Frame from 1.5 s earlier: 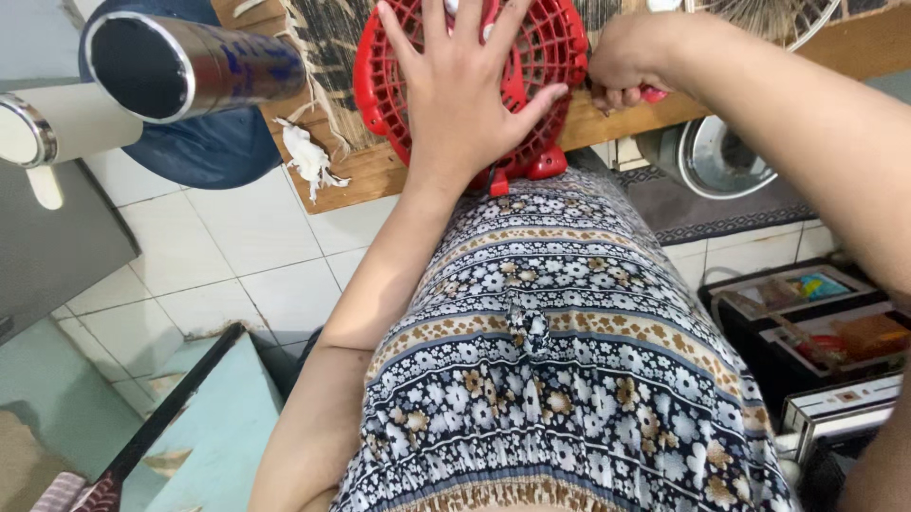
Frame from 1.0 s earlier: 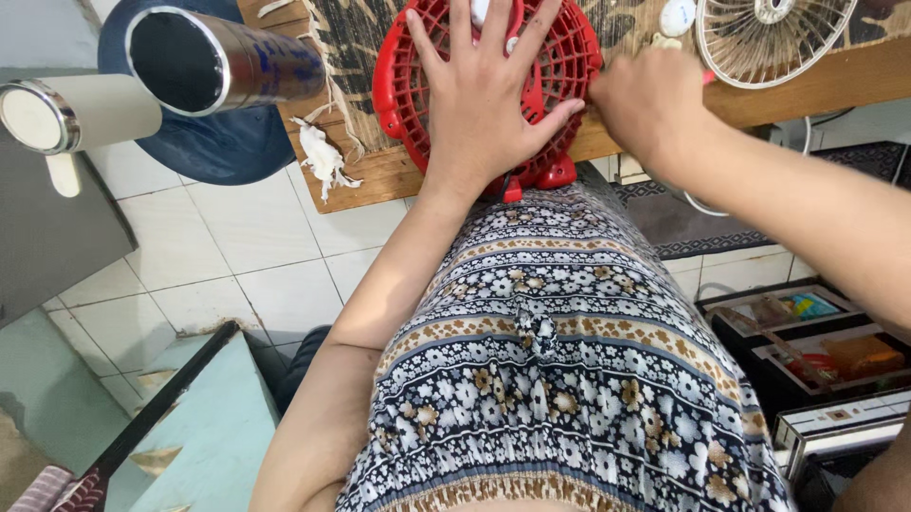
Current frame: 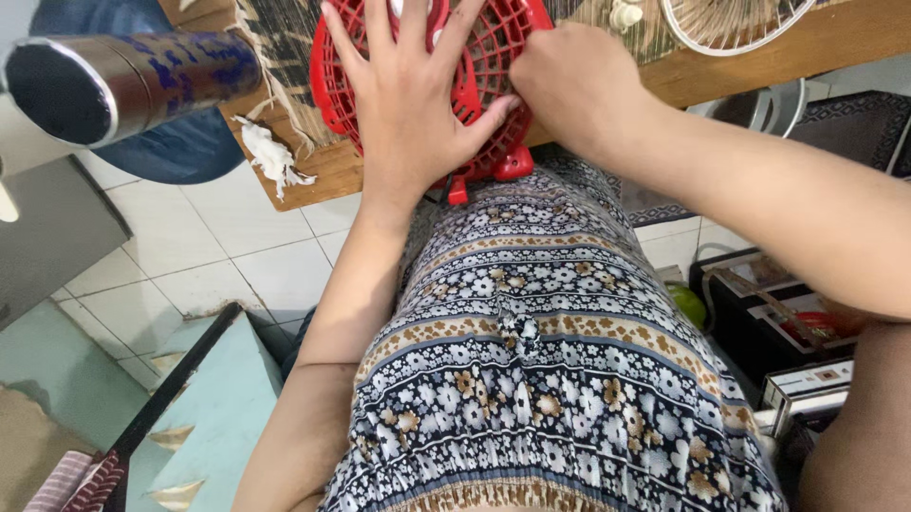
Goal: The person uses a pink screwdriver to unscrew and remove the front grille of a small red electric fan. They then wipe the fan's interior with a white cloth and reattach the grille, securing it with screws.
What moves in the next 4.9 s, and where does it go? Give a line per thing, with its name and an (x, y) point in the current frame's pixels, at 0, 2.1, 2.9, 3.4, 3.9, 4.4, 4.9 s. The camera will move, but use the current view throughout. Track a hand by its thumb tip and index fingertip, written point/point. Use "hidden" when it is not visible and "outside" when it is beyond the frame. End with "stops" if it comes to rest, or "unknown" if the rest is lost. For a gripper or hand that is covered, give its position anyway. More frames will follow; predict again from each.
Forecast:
small red electric fan: (431, 68) (469, 72) (424, 92) (427, 105) (430, 118) stops
left hand: (505, 100)/outside (469, 19)/outside (474, 106)/(378, 73) unknown
right hand: (545, 89)/(551, 88) (545, 73)/(544, 74) (515, 71)/(516, 69) (532, 52)/(526, 38) (505, 63)/(498, 52) (536, 62)/(530, 43) unknown

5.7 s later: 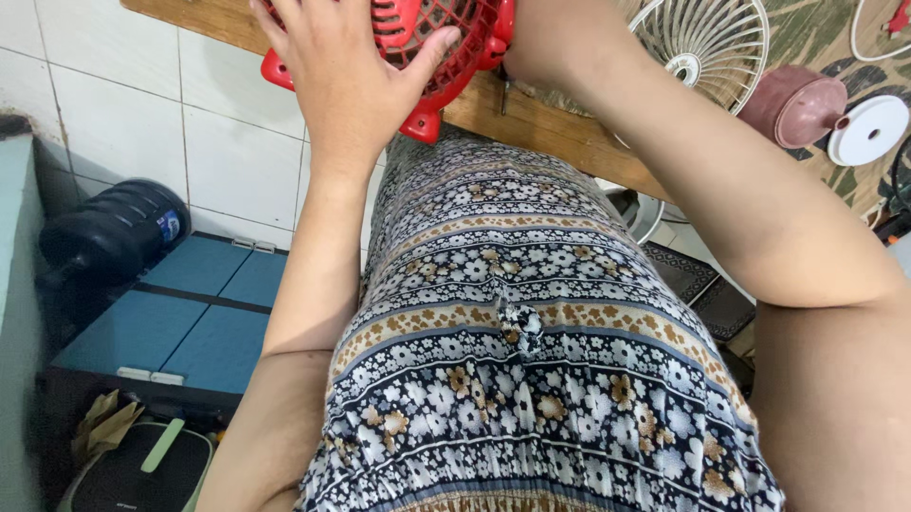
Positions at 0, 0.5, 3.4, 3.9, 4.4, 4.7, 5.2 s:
small red electric fan: (396, 28) (402, 21) hidden hidden (401, 19) (382, 16) (382, 16)
pink screwdriver: hidden (589, 38) hidden hidden (622, 24) (608, 85) (624, 38)
right hand: (524, 64)/(523, 32) (575, 45)/(566, 35) (520, 74)/(520, 71) (531, 33)/(523, 20) (597, 36)/(595, 27) (593, 84)/(596, 70) (624, 33)/(640, 13)

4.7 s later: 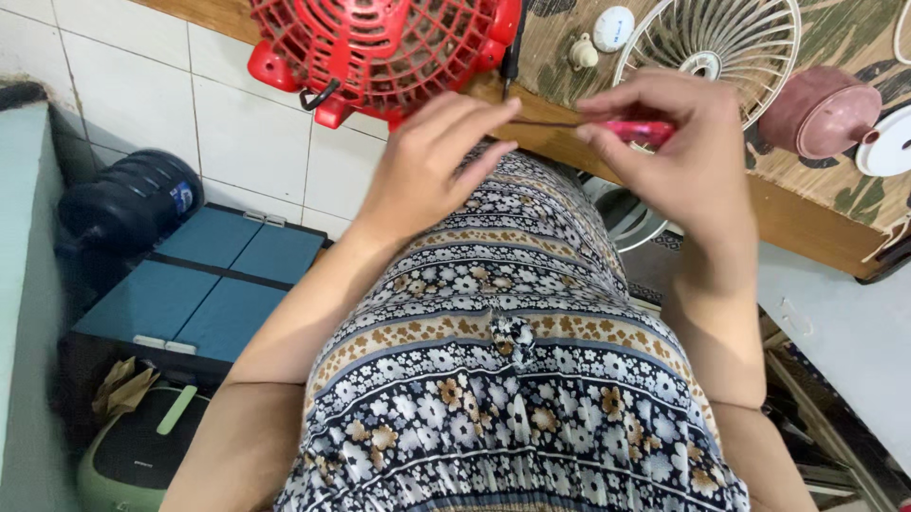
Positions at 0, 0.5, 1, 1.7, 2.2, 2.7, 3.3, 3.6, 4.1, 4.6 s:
small red electric fan: (382, 31) (382, 31) (382, 31) (383, 60) (375, 59) (387, 56) (394, 58) (384, 68) stops
pink screwdriver: (605, 128) (626, 76) (583, 56) (548, 70) (501, 68) hidden hidden hidden hidden (524, 63)
left hand: (501, 145)/(507, 112) (505, 131)/(518, 136) (479, 108)/(495, 82) (482, 84)/(499, 69) (480, 78)/(495, 63) (490, 82)/(498, 71) (495, 86)/(508, 76) (492, 88)/(500, 74) (498, 87)/(508, 74) (500, 91)/(507, 77)
right hand: (590, 125)/(594, 112) (626, 72)/(645, 51) (573, 49)/(596, 40) (527, 51)/(557, 56) (533, 54)/(526, 11) unknown

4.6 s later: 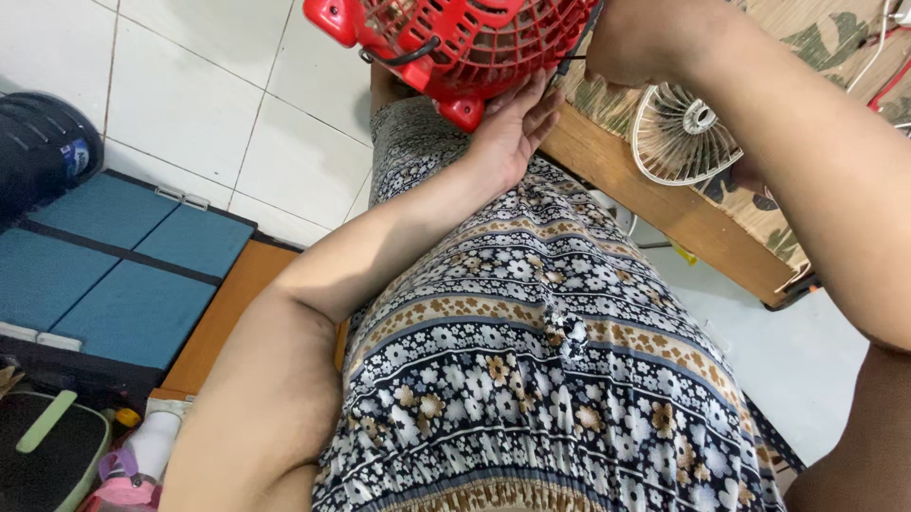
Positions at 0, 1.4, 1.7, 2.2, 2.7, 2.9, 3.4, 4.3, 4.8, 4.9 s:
pink screwdriver: (581, 58) hidden hidden (571, 71) hidden hidden hidden hidden (630, 65) (678, 33)
left hand: (537, 85)/(543, 74) (542, 83)/(541, 73) (541, 89)/(548, 80) (541, 86)/(544, 79) (542, 94)/(546, 84) (542, 91)/(545, 82) (542, 91)/(542, 86) (544, 88)/(546, 82) (553, 72)/(567, 66) (574, 91)/(574, 77)
right hand: (607, 68)/(612, 59) (594, 76)/(602, 67) (577, 121)/(592, 115) (597, 81)/(597, 71) (581, 127)/(590, 108) (584, 95)/(590, 98) (571, 89)/(570, 92) (597, 94)/(597, 76) (635, 78)/(636, 63) (626, 40)/(646, 1)

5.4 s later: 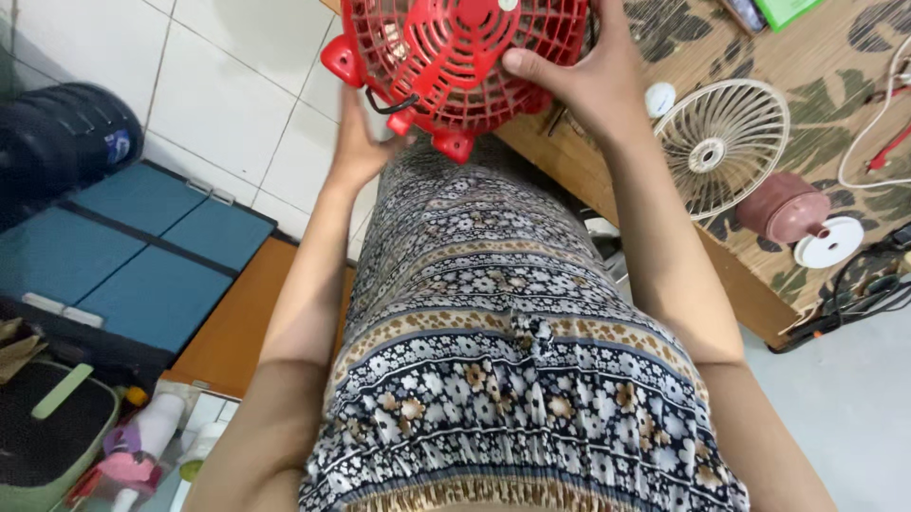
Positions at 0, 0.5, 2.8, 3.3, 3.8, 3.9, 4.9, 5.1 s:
small red electric fan: (463, 46) (462, 43) hidden hidden hidden (579, 34) (477, 68) (482, 67)
pink screwdriver: (596, 117) (573, 139) hidden (624, 103) (584, 148) (582, 142) (545, 136) (517, 132)
left hand: (409, 141)/(363, 75) (391, 131)/(394, 73) unknown
right hand: (509, 74)/outside (531, 66)/outside (573, 114)/(579, 117) (619, 99)/(615, 93) (587, 124)/(597, 130) (584, 126)/(594, 134) (537, 174)/(541, 157) (531, 142)/(537, 154)

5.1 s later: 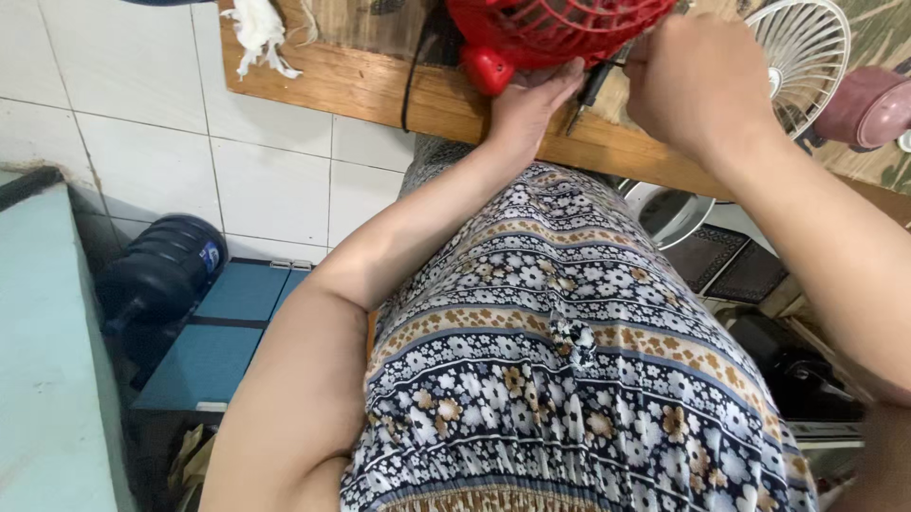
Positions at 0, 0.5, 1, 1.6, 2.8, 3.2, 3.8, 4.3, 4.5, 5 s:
small red electric fan: (555, 17) (558, 22) (560, 23) (563, 18) (560, 22) (557, 22) (549, 11) (535, 16) (517, 8) outside
pink screwdriver: (622, 64) (608, 51) hidden hidden hidden hidden (704, 50) (658, 93) (669, 60) outside
left hand: (568, 73)/(569, 55) (580, 57)/(581, 38) (580, 58)/(581, 38) (580, 56)/(579, 40) (579, 51)/(576, 32) (582, 54)/(580, 36) (564, 55)/(562, 35) (543, 66)/(541, 48) (550, 67)/(543, 44) outside
right hand: (645, 67)/(654, 77) (630, 63)/(626, 59) (622, 82)/(613, 67) (605, 70)/(594, 65) (610, 84)/(613, 50) (623, 80)/(631, 67) (689, 63)/(689, 39) (667, 54)/(683, 19) (667, 44)/(672, 19) outside

